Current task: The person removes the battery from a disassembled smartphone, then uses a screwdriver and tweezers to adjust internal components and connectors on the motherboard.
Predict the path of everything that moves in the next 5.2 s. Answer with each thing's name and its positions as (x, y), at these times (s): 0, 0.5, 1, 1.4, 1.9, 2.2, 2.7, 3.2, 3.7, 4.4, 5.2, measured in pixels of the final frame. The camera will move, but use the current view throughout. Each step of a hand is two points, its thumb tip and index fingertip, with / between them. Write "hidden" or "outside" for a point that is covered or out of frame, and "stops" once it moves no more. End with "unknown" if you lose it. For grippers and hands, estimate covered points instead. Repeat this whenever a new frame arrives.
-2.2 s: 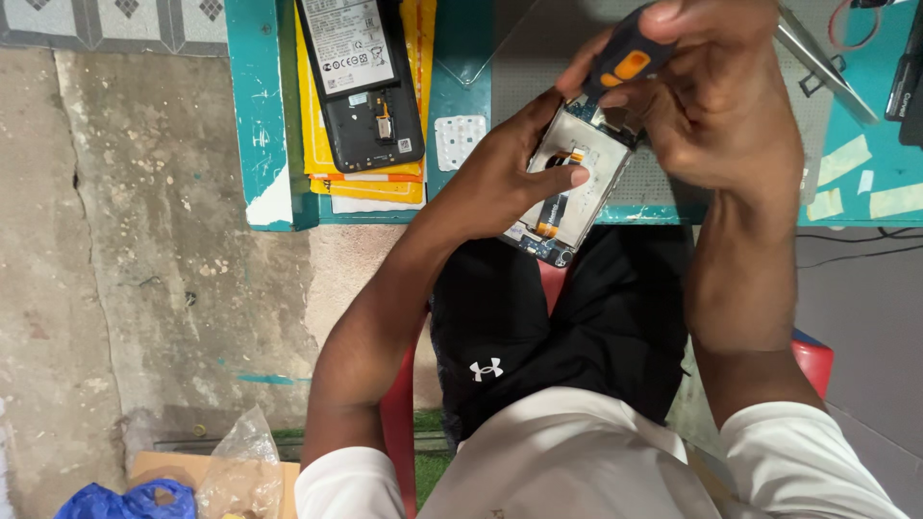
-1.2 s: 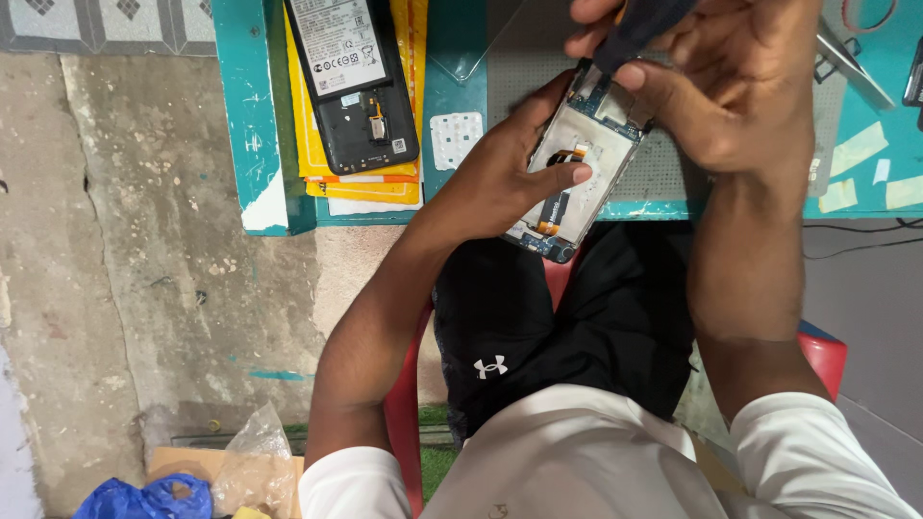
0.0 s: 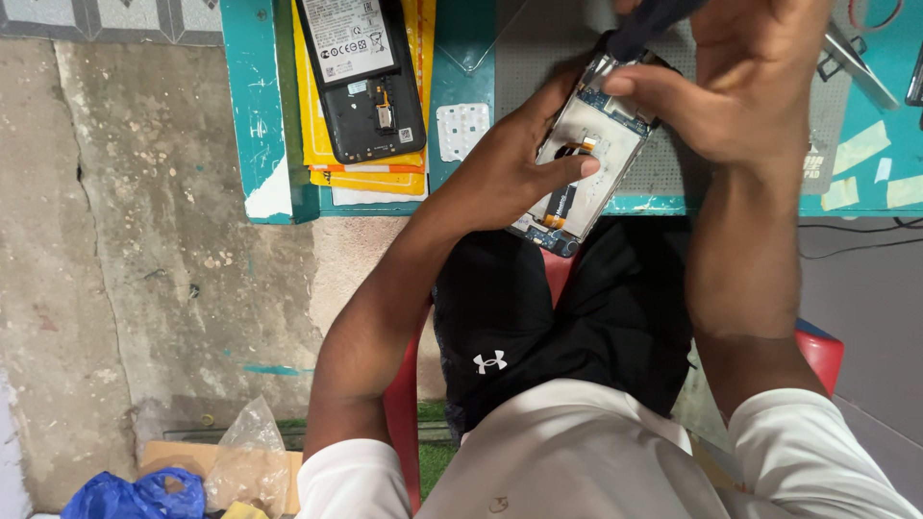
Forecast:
dark blue and orange screwdriver: (635, 32) (632, 42) (640, 58) (640, 49) (638, 47) (644, 43) (637, 40) (649, 33) (645, 39) (647, 39) (656, 32)
right hand: (624, 69)/outside (606, 96)/(671, 9) (601, 103)/(683, 9) (634, 60)/outside (616, 92)/outside (622, 83)/outside (622, 83)/outside (621, 88)/outside (617, 88)/outside (640, 68)/outside (617, 72)/outside

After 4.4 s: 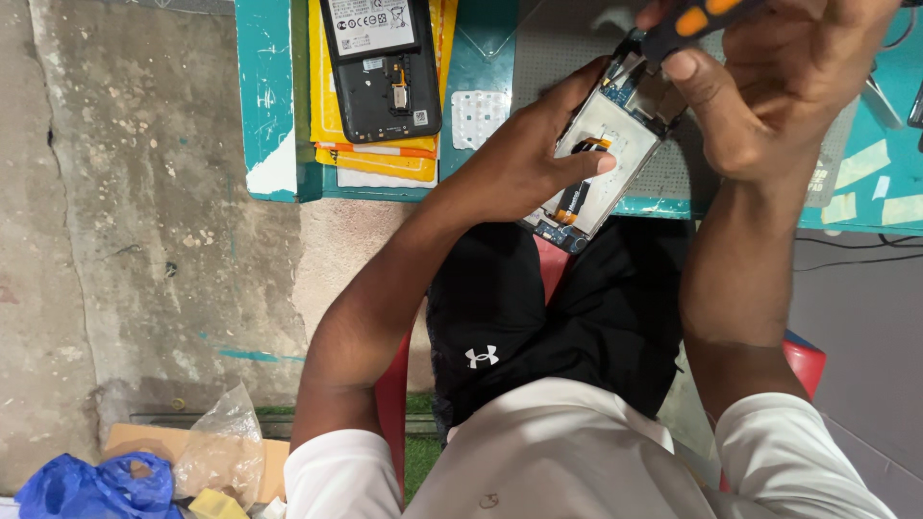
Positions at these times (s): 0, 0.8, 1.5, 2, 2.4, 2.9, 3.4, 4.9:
dark blue and orange screwdriver: (678, 32) (688, 25) (690, 17) (698, 22) (689, 18) (685, 34) (676, 28) (740, 10)
right hand: (663, 63)/outside (638, 67)/outside (656, 89)/outside (651, 82)/outside (648, 81)/outside (644, 94)/outside (640, 81)/outside (713, 32)/outside

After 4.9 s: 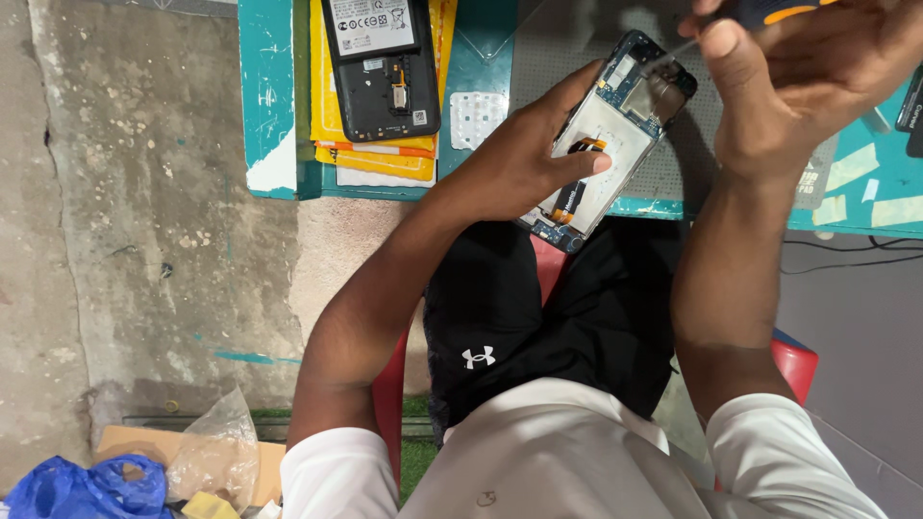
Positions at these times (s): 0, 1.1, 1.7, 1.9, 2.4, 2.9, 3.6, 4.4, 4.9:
opened smartphone with exposed motherboard: (606, 141) (598, 129) (595, 128) (595, 128) (539, 83) (537, 80) (559, 90) (595, 107) (611, 105)
dark blue and orange screwdriver: (736, 20) (635, 109) (630, 106) (673, 86) (680, 36) (695, 15) (809, 41) (739, 95) (739, 95)
left hand: (608, 167)/(607, 55) (606, 152)/(578, 45) (605, 153)/(583, 44) (603, 153)/(586, 46) (553, 85)/(505, 12) (550, 86)/(507, 7) (566, 101)/(532, 12) (592, 128)/(561, 32) (599, 128)/(578, 35)
right hand: (709, 41)/outside (582, 88)/(603, 69) (597, 88)/(609, 80) (638, 75)/(643, 66) (670, 57)/(666, 31) (684, 32)/(692, 3) (790, 47)/(826, 10) (726, 25)/outside (715, 39)/(719, 19)

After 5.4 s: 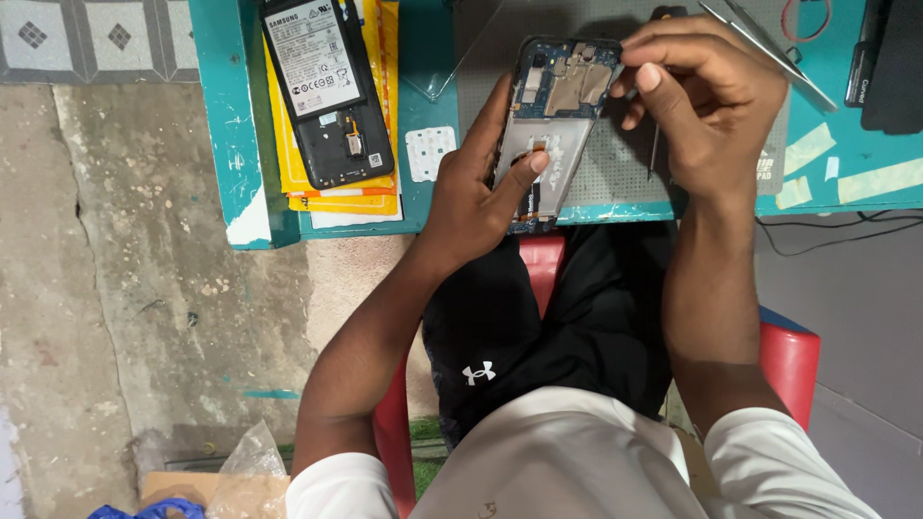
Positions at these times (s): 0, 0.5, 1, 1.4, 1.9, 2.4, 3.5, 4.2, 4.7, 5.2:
opened smartphone with exposed motherboard: (555, 133) (558, 135) (561, 131) (558, 130) (555, 125) (551, 125) (562, 132) (535, 124) stops
metal tweezers: (773, 55) (773, 55) (773, 55) (773, 55) (773, 55) (773, 55) (773, 55) (773, 55) (752, 53) (866, 118)
left hand: (545, 159)/(508, 74) (547, 164)/(515, 78) (548, 159)/(511, 75) (548, 159)/(513, 75) (546, 155)/(512, 77) (545, 151)/(507, 75) (556, 158)/(524, 73) (528, 146)/(490, 66) (531, 140)/(496, 55) (529, 145)/(496, 58)
right hand: (645, 63)/(635, 55) (638, 70)/(633, 58) (633, 68)/(630, 48) (635, 61)/(627, 47) (589, 102)/(621, 42) (569, 113)/(620, 43) (555, 143)/(601, 55) (858, 28)/(833, 36) (767, 81)/(781, 66) outside/(916, 53)

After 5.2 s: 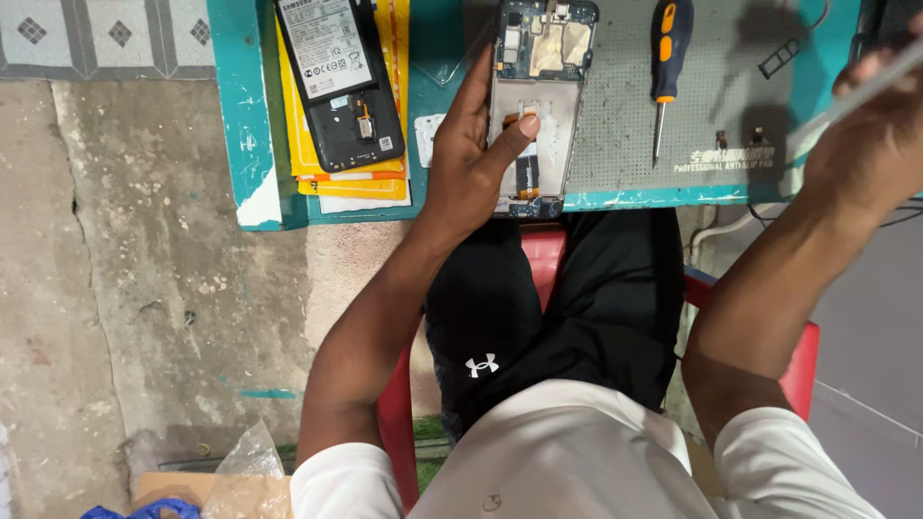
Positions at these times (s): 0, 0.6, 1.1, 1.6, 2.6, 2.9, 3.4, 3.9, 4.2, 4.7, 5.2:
opened smartphone with exposed motherboard: (539, 104) (543, 105) (553, 106) (554, 105) (550, 106) (550, 106) (555, 103) (546, 102) (550, 99) (565, 112) (578, 119)
metal tweezers: (860, 95) (677, 158) (679, 147) (661, 158) (649, 158) (649, 159) (660, 154) (634, 163) (677, 159) (748, 110) (801, 103)
left hand: (535, 123)/(501, 40) (538, 121)/(502, 44) (546, 128)/(512, 45) (547, 128)/(513, 46) (543, 125)/(508, 48) (543, 125)/(509, 45) (549, 126)/(513, 44) (542, 123)/(506, 42) (544, 119)/(507, 45) (552, 134)/(528, 50) (562, 146)/(540, 67)
right hand: outside/(906, 31) (688, 175)/(687, 113) (676, 138)/(673, 112) (653, 135)/(651, 116) (642, 137)/(645, 119) (643, 136)/(645, 119) (650, 125)/(650, 109) (621, 146)/(630, 125) (678, 167)/(692, 127) (701, 96)/(773, 57) (719, 89)/(768, 90)

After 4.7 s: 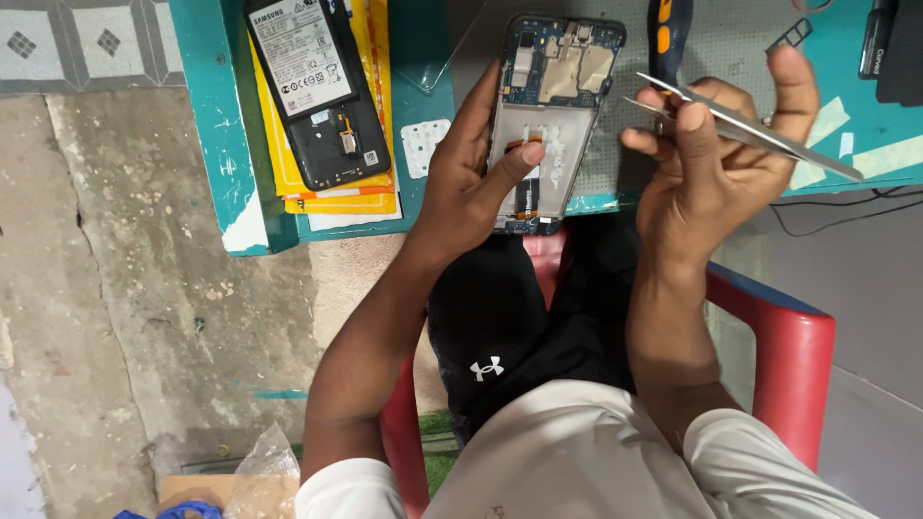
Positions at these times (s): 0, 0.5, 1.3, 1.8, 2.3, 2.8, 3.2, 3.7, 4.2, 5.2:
opened smartphone with exposed motherboard: (551, 124) (565, 131) (572, 134) (570, 138) (566, 138) (562, 136) (563, 137) (563, 134) (558, 138) (554, 137)
metal tweezers: (744, 130) (787, 142) (792, 120) (771, 102) (732, 122) (706, 127) (700, 112) (713, 95) (716, 95) (661, 88)
left hand: (537, 149)/(509, 58) (548, 162)/(523, 76) (552, 167)/(528, 79) (552, 171)/(531, 83) (549, 170)/(530, 82) (545, 168)/(528, 82) (548, 171)/(530, 82) (547, 166)/(521, 80) (544, 167)/(516, 72) (547, 168)/(517, 81)
right hand: (697, 104)/(777, 57) (715, 101)/(769, 101) (706, 70)/(774, 93) (681, 79)/(765, 81) (637, 79)/(711, 84) (601, 96)/(667, 102) (596, 90)/(662, 92) (616, 82)/(655, 74) (624, 93)/(666, 68) (568, 79)/(631, 75)

